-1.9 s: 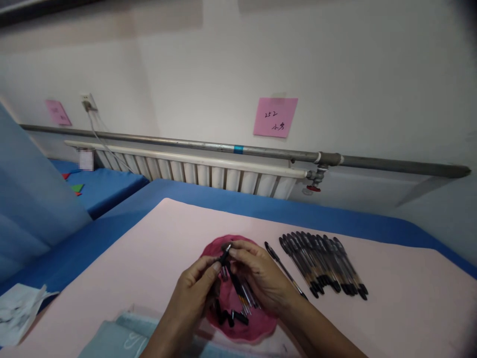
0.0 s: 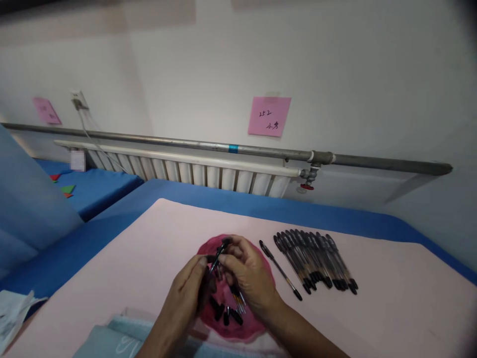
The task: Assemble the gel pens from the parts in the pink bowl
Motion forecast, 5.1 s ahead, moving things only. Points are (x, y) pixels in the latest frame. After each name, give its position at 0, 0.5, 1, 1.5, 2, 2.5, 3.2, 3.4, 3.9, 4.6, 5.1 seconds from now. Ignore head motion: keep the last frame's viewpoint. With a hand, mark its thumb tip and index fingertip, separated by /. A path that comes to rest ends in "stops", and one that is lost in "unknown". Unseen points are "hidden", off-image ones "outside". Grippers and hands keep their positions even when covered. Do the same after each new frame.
black capped gel pen: (214, 263) (292, 248) (324, 250) hidden hidden hidden hidden hidden hidden hidden hidden
clear gel pen barrel: hidden hidden hidden hidden hidden hidden (195, 268) (196, 269) (198, 273) (206, 271) (207, 278)
black ink refill: hidden hidden hidden hidden hidden hidden hidden hidden hidden (238, 230) (225, 247)
right hand: (218, 258)/(221, 245) (291, 240)/(284, 231) (315, 239)/(309, 240) (247, 260)/(244, 268) (234, 279)/(230, 281) (228, 271)/(223, 269) (236, 263)/(231, 271) (227, 279)/(221, 287) (233, 280)/(226, 282) (236, 230)/(241, 229) (223, 250)/(224, 249)

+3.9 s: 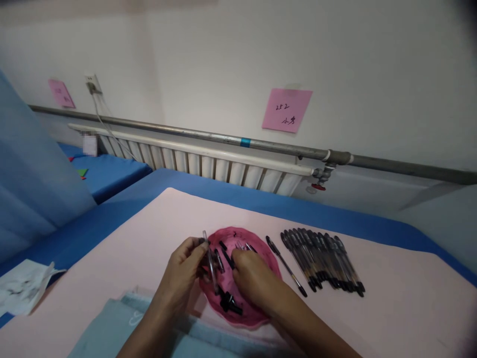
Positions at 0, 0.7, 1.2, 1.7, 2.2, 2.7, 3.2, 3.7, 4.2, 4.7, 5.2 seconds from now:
clear gel pen barrel: (210, 261) (218, 259) (219, 266) (195, 258) (193, 257) (198, 260) (217, 267) (218, 263) (219, 262) (219, 261) (207, 263)
black ink refill: hidden (253, 223) (238, 238) hidden hidden hidden hidden hidden hidden hidden hidden
black rubber pen grip: hidden hidden hidden hidden hidden hidden (245, 228) (232, 235) (225, 244) (225, 248) hidden
left hand: (212, 240)/(211, 249) (224, 252)/(228, 256) (228, 256)/(226, 263) (205, 237)/(205, 242) (201, 234)/(202, 239) (208, 240)/(206, 243) (226, 254)/(226, 260) (227, 261)/(227, 254) (232, 262)/(229, 241) (231, 263)/(226, 239) (217, 243)/(219, 250)
right hand: (241, 271)/(234, 273) (251, 223)/(256, 222) (235, 241)/(236, 241) (236, 243)/(231, 244) (242, 267)/(239, 274) (225, 286)/(219, 289) (246, 226)/(245, 222) (233, 239)/(233, 229) (228, 249)/(227, 235) (225, 259)/(222, 243) (255, 225)/(254, 218)

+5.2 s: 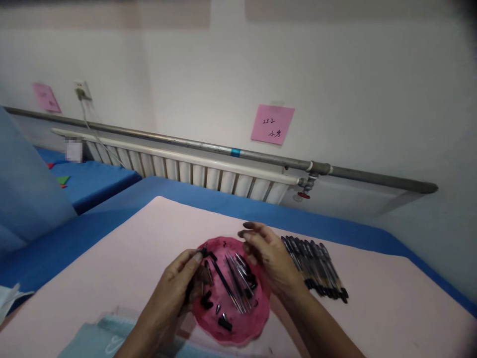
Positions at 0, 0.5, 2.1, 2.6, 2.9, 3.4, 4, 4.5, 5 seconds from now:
clear gel pen barrel: (195, 276) (189, 277) (186, 249) (189, 250) (189, 251) stops
left hand: (206, 254)/(207, 262) (201, 255)/(199, 264) (188, 248)/(184, 240) (189, 249)/(184, 239) (189, 250)/(185, 241) (189, 250)/(186, 243) stops
right hand: (243, 235)/(243, 227) (260, 266)/(254, 270) (243, 285)/(236, 291) (222, 270)/(215, 274) (221, 269)/(214, 271) (216, 267)/(212, 262) (217, 267)/(216, 280) (214, 272)/(216, 276) (215, 271)/(216, 281)

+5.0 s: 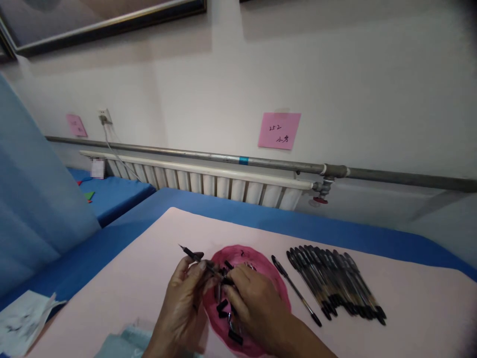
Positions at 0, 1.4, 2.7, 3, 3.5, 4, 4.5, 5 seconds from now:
clear gel pen barrel: (205, 265) (201, 268) (197, 266) (198, 269) (215, 289) (220, 291) (218, 297) (217, 297)
small metal pen tip cone: hidden hidden hidden hidden (248, 250) (238, 263) stops
left hand: (206, 264)/(200, 256) (203, 252)/(207, 257) (200, 253)/(202, 257) (202, 253)/(204, 258) (221, 275)/(221, 280) (226, 281)/(226, 285) (227, 281)/(225, 285) (228, 278)/(224, 286)
right hand: (230, 284)/(231, 295) (254, 275)/(248, 280) (243, 317)/(240, 330) (242, 322)/(235, 328) (247, 251)/(246, 251) (239, 264)/(236, 259) (238, 264)/(237, 252) (233, 265)/(234, 265)

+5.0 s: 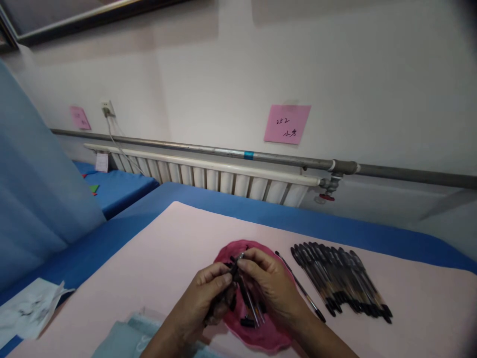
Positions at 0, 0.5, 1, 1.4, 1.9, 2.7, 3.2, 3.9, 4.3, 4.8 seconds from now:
clear gel pen barrel: (222, 290) (224, 288) (224, 289) (224, 287) (227, 287) (223, 282) (224, 292) outside hidden hidden
clear pen cap with black clip: hidden hidden hidden hidden hidden (254, 268) (272, 274) outside hidden hidden
left hand: (233, 272)/(229, 280) (234, 271)/(230, 280) (235, 274)/(231, 281) (234, 273)/(230, 281) (234, 273)/(230, 283) (231, 269)/(229, 283) (237, 285)/(238, 287) outside unknown
right hand: (238, 260)/(239, 260) (242, 257)/(241, 256) (240, 257)/(240, 255) (242, 258)/(241, 255) (241, 258)/(241, 259) (261, 271)/(255, 274) (286, 277)/(267, 269) unknown

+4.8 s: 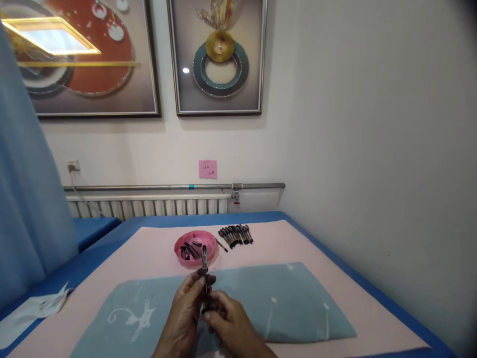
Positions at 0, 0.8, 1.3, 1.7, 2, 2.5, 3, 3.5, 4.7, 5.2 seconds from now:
black capped gel pen: (221, 245) (221, 245) (221, 245) (221, 245) (220, 246) (225, 240) (221, 234) stops
clear gel pen barrel: (205, 278) (239, 233) (235, 233) hidden hidden hidden hidden hidden hidden hidden
black ink refill: hidden hidden hidden hidden hidden hidden (192, 247) (192, 247) (166, 234) (167, 234)
right hand: (209, 316)/(202, 304) (243, 241)/(239, 242) (237, 239)/(235, 243) (229, 254)/(226, 256) (229, 249)/(225, 250) (228, 242)/(226, 246) (198, 251)/(195, 250) (200, 253)/(198, 248) (196, 240)/(190, 241) unknown

